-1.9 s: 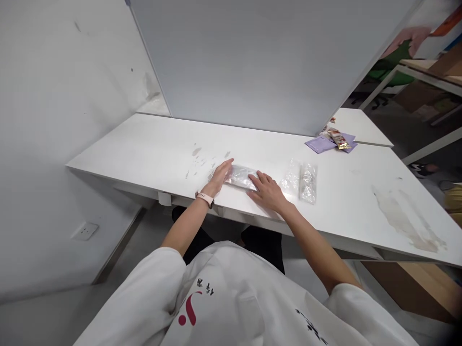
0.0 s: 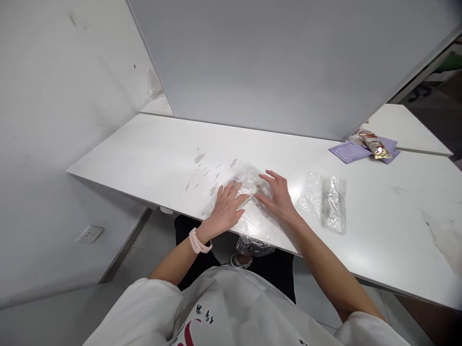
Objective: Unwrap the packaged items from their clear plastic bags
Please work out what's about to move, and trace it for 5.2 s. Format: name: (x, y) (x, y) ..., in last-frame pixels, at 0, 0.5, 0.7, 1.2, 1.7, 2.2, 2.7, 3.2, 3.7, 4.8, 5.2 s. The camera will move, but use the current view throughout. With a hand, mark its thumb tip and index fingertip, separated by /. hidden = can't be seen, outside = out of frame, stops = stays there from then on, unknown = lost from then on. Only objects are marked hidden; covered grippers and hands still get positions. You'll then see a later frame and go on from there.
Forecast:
large clear plastic bag: (249, 202) (250, 198) (251, 200) (253, 195) (256, 204) (256, 201) (261, 199) (255, 197) (249, 192) (262, 187) (256, 188)
green and silver foil sachet: (248, 185) (247, 182) (251, 179) (251, 178) (251, 183) (246, 167) (237, 176) (236, 171) (213, 164) (224, 179) (224, 179)
left hand: (242, 207)/(251, 196) (235, 210)/(236, 195) (245, 198)/(244, 187) (241, 200)/(247, 184) (245, 201)/(244, 187) (238, 177)/(239, 173) (238, 182)/(235, 171) (234, 184)/(236, 181) (203, 167)/(202, 167) (231, 191)/(226, 191) (172, 177)/(172, 174)
right hand: (255, 192)/(259, 175) (290, 163)/(295, 157) (258, 194)/(257, 194) (253, 211)/(251, 207) (267, 206)/(268, 209) (271, 209)/(271, 212) (308, 180)/(301, 178) (258, 208)/(253, 196) (264, 199)/(263, 204) (250, 208)/(240, 199) (250, 201)/(244, 195)

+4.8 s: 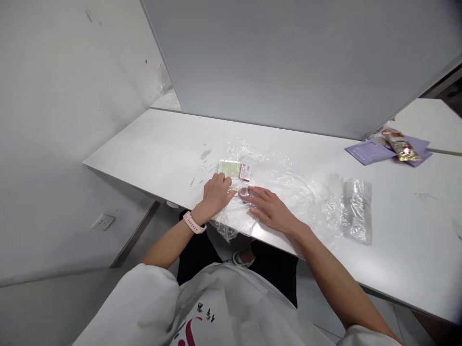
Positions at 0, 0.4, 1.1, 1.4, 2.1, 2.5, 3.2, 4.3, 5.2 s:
large clear plastic bag: (267, 187) (259, 188) (258, 199) (259, 200) (256, 200) (256, 202) (257, 201) (244, 184) (172, 149)
green and silver foil sachet: (230, 174) (230, 174) (230, 174) (230, 174) (230, 174) (230, 186) (243, 183) (394, 188) (392, 160)
small red and white packet: (245, 171) (245, 171) (242, 172) (241, 172) (259, 177) (221, 181) (245, 179) (402, 193) (404, 163)
left hand: (234, 190)/(229, 189) (176, 173)/(176, 170) (208, 168)/(209, 161) (197, 164)/(201, 156) (199, 168)/(204, 159) (197, 170)/(203, 159) (197, 170)/(203, 160) (217, 154)/(217, 138) (310, 181)/(314, 166)
right hand: (253, 209)/(243, 199) (253, 201)/(248, 195) (254, 194)/(256, 191) (245, 182)/(244, 176) (251, 177)/(255, 170) (229, 184)/(213, 183) (239, 189)/(244, 175) (418, 172)/(424, 172) (397, 161)/(412, 156)

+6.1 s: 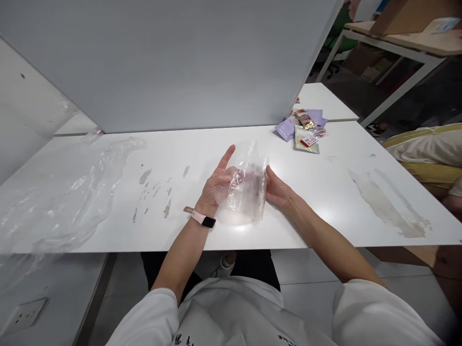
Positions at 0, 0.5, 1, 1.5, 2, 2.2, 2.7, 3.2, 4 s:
crinkled clear plastic bag: (245, 187) (244, 182) (240, 180) (249, 183) (251, 183) (250, 182) (254, 182) (256, 181) (194, 187)
small clear-wrapped round snacks: (256, 187) (273, 187) (262, 182) (278, 185) (276, 180) (275, 179) (304, 174) (319, 146) (320, 153)
left hand: (235, 176)/(234, 147) (218, 178)/(220, 157) (243, 188)/(248, 176) (249, 191)/(249, 177) (249, 190)/(249, 178) (249, 190)/(249, 178) (250, 190)/(250, 177) (250, 188)/(242, 170) (199, 191)/(199, 171)
right hand: (265, 165)/(248, 170) (275, 179)/(277, 161) (256, 190)/(253, 189) (300, 180)/(294, 173) (260, 188)/(263, 167) (263, 182)/(263, 173) (293, 167)/(296, 165) (310, 147)/(317, 139) (194, 195)/(198, 168)

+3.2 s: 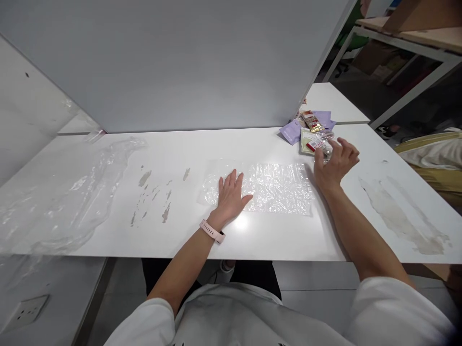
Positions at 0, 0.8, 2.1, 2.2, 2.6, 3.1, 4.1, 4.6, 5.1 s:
large clear plastic bag: (69, 197) (69, 197) (46, 183) (44, 169) (27, 180) (52, 97) (54, 109) stops
crinkled clear plastic bag: (258, 187) (195, 193) (40, 186) (45, 178) (19, 186) (48, 101) hidden hidden hidden
smooth clear plastic bag: hidden hidden hidden hidden hidden hidden (157, 186) (215, 196) (215, 187)
pair of red and white packets: hidden hidden hidden hidden hidden hidden (159, 186) (216, 194) (217, 183)
left hand: (251, 194)/(244, 175) (197, 198)/(198, 177) (14, 175)/(30, 175) (3, 169)/(18, 172) (9, 183)/outside (12, 190)/(11, 179) (52, 193)/(52, 187) (217, 185)/(215, 173) (211, 174)/(211, 168)
right hand: (316, 152)/(324, 144) (192, 204)/(197, 174) (43, 147)/(45, 156) (31, 153)/(27, 171) (8, 193)/(4, 178) (42, 114)/(64, 124) (168, 197)/(166, 205) (228, 202)/(209, 202) (226, 180)/(214, 176)

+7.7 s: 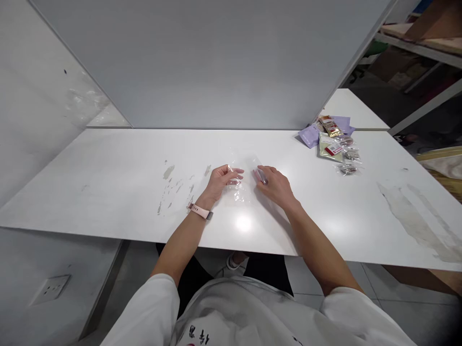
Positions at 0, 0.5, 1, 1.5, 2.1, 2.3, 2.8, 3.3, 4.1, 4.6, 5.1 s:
smooth clear plastic bag: (245, 180) (249, 178) (254, 181) (259, 179) (253, 175) (252, 175) (252, 175) (262, 178) (262, 176) (259, 174) (263, 176)
pair of red and white packets: (260, 176) (272, 174) (264, 173) (274, 170) (265, 172) (263, 174) (263, 172) (276, 171) (279, 170) (273, 167) (286, 167)
left hand: (240, 172)/(231, 178) (234, 169)/(224, 174) (245, 183)/(250, 172) (256, 199)/(259, 185) (239, 187)/(244, 183) (233, 184)/(239, 182) (234, 184)/(239, 183) (233, 184)/(238, 185) (233, 182)/(237, 179) (232, 182)/(237, 179) (228, 179)/(231, 183)
right hand: (261, 181)/(257, 168) (284, 175)/(273, 168) (266, 182)/(263, 167) (276, 176)/(272, 163) (265, 180)/(266, 166) (267, 180)/(265, 170) (267, 178)/(266, 175) (284, 173)/(284, 162) (284, 177)/(280, 167) (284, 180)/(280, 172) (286, 171)/(288, 172)

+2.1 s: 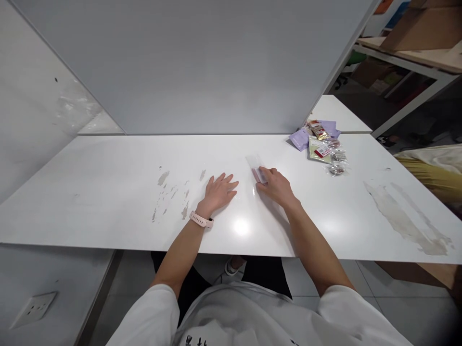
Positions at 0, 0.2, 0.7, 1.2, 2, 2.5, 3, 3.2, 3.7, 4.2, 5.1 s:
smooth clear plastic bag: (247, 179) (246, 179) (246, 179) (257, 182) (256, 180) (253, 178) (257, 180) (260, 181) (264, 180) (260, 180) (267, 178)
pair of red and white packets: (259, 176) (257, 177) (257, 176) (270, 174) (272, 173) (267, 171) (279, 170) (276, 175) (275, 176) (272, 174) (309, 155)
left hand: (234, 191)/(239, 187) (228, 188)/(234, 186) (229, 189)/(234, 187) (228, 188)/(233, 189) (228, 186)/(232, 183) (227, 186)/(232, 184) (223, 183)/(227, 188) (220, 182)/(221, 188) stops
right hand: (259, 184)/(259, 170) (261, 184)/(258, 174) (261, 182)/(260, 179) (276, 176)/(277, 166) (277, 180)/(273, 170) (277, 183)/(273, 175) (279, 174)/(281, 175) (287, 175)/(289, 175) (307, 181)/(305, 163) (272, 182)/(273, 180) (304, 155)/(308, 148)

